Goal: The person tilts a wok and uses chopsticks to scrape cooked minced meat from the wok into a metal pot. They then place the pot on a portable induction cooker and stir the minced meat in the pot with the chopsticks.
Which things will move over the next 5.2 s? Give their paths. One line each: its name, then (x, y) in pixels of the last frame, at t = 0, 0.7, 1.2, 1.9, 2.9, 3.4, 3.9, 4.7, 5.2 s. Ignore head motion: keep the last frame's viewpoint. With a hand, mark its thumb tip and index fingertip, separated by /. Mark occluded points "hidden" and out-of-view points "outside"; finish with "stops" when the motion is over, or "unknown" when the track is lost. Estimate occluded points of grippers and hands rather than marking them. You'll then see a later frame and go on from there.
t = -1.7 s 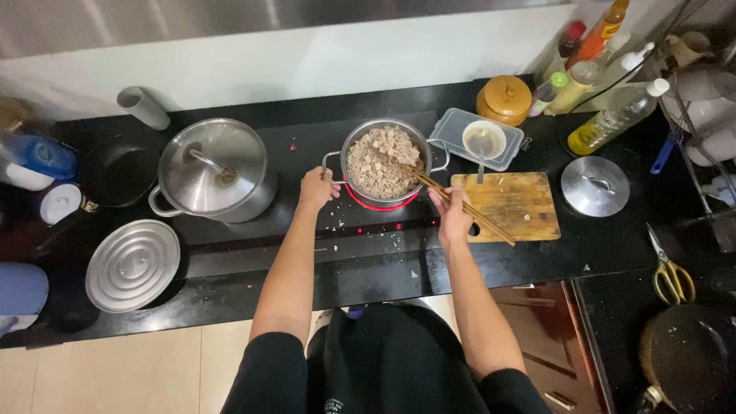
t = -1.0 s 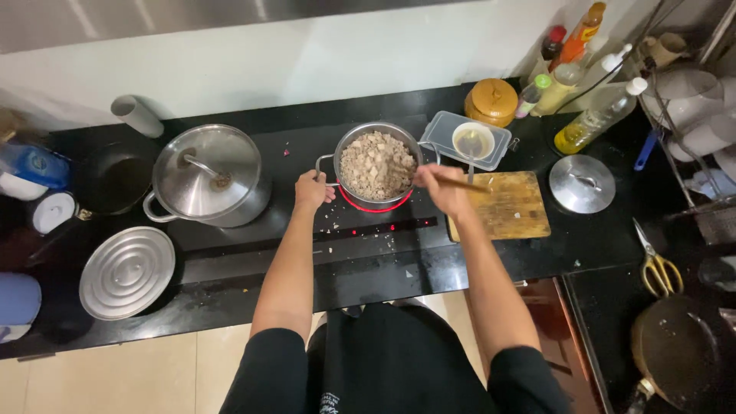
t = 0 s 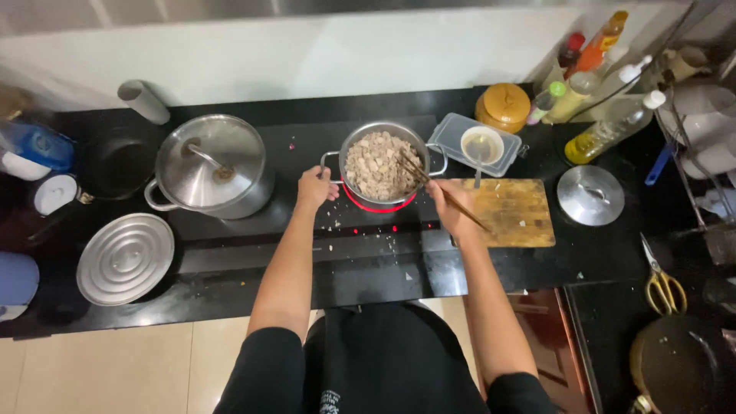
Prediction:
pair of long wooden chopsticks: (444, 194) (453, 184) (435, 208) (448, 205) (456, 178) (435, 206) (453, 173) (466, 170) (463, 140)
left hand: (328, 168)/(332, 174) (322, 175)/(316, 157) (323, 176)/(313, 159) (322, 177)/(319, 169) (324, 179)/(324, 176) (325, 180)/(325, 177) (324, 180)/(324, 177) (325, 180)/(326, 180) (326, 182)/(326, 182)
right hand: (433, 184)/(431, 184) (444, 171)/(435, 182) (422, 197)/(420, 199) (428, 187)/(425, 193) (446, 165)/(443, 170) (415, 198)/(418, 202) (439, 160)/(440, 165) (454, 154)/(456, 165) (444, 144)/(444, 151)

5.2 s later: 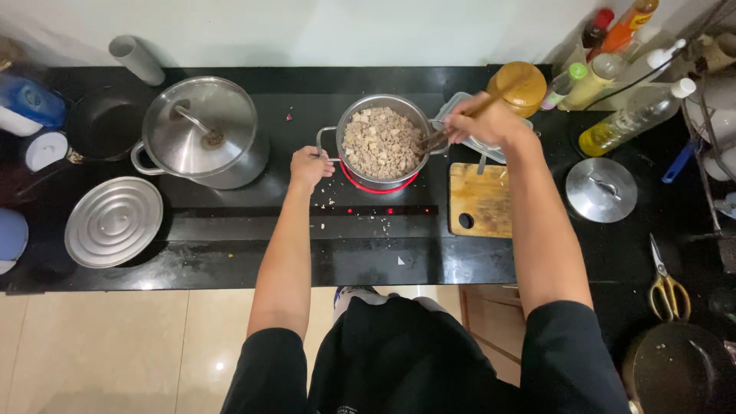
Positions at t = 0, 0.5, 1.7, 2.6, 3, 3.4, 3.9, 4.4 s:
pair of long wooden chopsticks: (469, 115) (454, 174) (438, 149) (396, 184) (423, 188) (450, 153) (454, 178) (411, 181)
right hand: (449, 118)/(449, 126) (437, 161)/(429, 170) (431, 135)/(420, 136) (395, 194)/(395, 190) (415, 180)/(414, 175) (438, 139)/(437, 136) (430, 168)/(425, 172) (401, 178)/(401, 176)

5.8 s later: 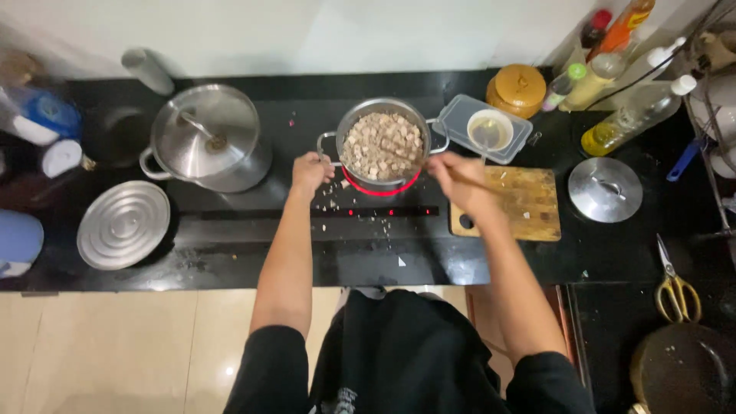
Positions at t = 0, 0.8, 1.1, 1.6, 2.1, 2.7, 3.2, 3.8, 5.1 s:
pair of long wooden chopsticks: (443, 169) (470, 169) (463, 169) (467, 173) (470, 178) (474, 178) (477, 175) (465, 170) (423, 189)
left hand: (328, 159)/(328, 161) (342, 179)/(337, 176) (350, 142)/(339, 131) (336, 210)/(339, 181) (341, 206)/(343, 204) (361, 200)/(362, 200) (373, 176)/(371, 175) (321, 150)/(310, 140) (319, 160)/(319, 157)
right hand: (434, 164)/(431, 161) (458, 156)/(452, 157) (457, 157)/(450, 159) (457, 162)/(451, 165) (459, 162)/(453, 163) (465, 163)/(458, 164) (467, 160)/(460, 162) (455, 157)/(449, 159) (405, 174)/(408, 174)

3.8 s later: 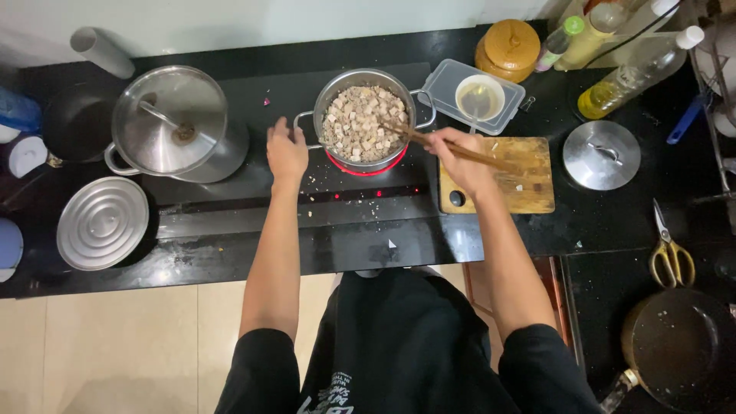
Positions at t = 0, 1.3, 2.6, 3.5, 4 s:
pair of long wooden chopsticks: (451, 147) (407, 170) (434, 165) (439, 166) (442, 166)
left hand: (297, 132)/(285, 121) (298, 142)/(297, 138) (335, 221)/(341, 198) (356, 224)/(362, 200) (357, 221)/(366, 200)
right hand: (438, 135)/(433, 137) (386, 155)/(390, 155) (424, 152)/(418, 151) (430, 151)/(425, 151) (431, 151)/(425, 151)

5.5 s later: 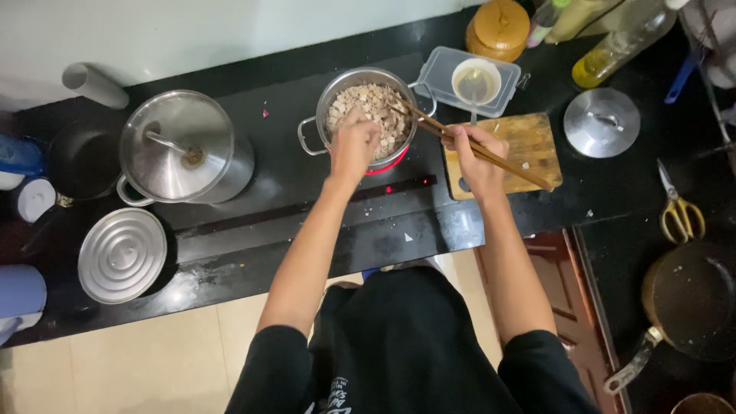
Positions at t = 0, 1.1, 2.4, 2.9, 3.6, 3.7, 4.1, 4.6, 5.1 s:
pair of long wooden chopsticks: (471, 145) (400, 155) (418, 138) (418, 170) (450, 95) (450, 91) (466, 135) (441, 169) (443, 167)
left hand: (379, 132)/(379, 129) (305, 146)/(306, 141) (310, 146)/(310, 145) stops
right hand: (458, 128)/(451, 128) (381, 151)/(382, 148) (400, 129)/(403, 128) (390, 169)/(397, 167) (429, 99)/(434, 101) (424, 105)/(429, 109) (441, 130)/(438, 136) (425, 153)/(412, 159) (444, 150)/(432, 151)

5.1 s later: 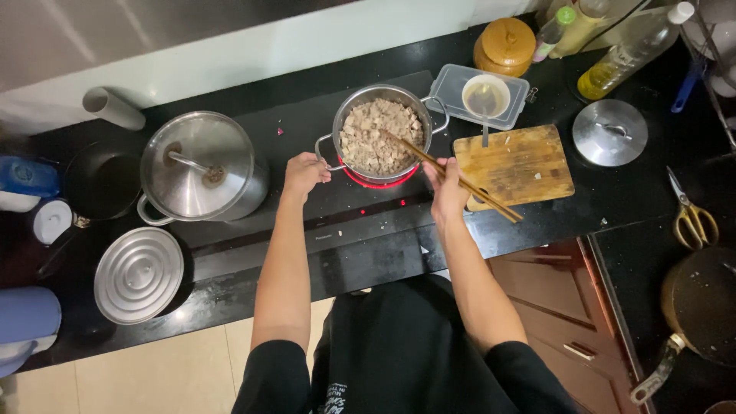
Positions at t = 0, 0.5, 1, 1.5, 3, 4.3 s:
pair of long wooden chopsticks: (452, 176) (460, 148) (466, 157) (433, 187) (456, 174) (452, 173)
right hand: (453, 160)/(441, 161) (449, 135)/(441, 141) (440, 147)/(435, 157) (408, 167)/(410, 167) (431, 160)/(423, 166) (440, 183)/(449, 167)

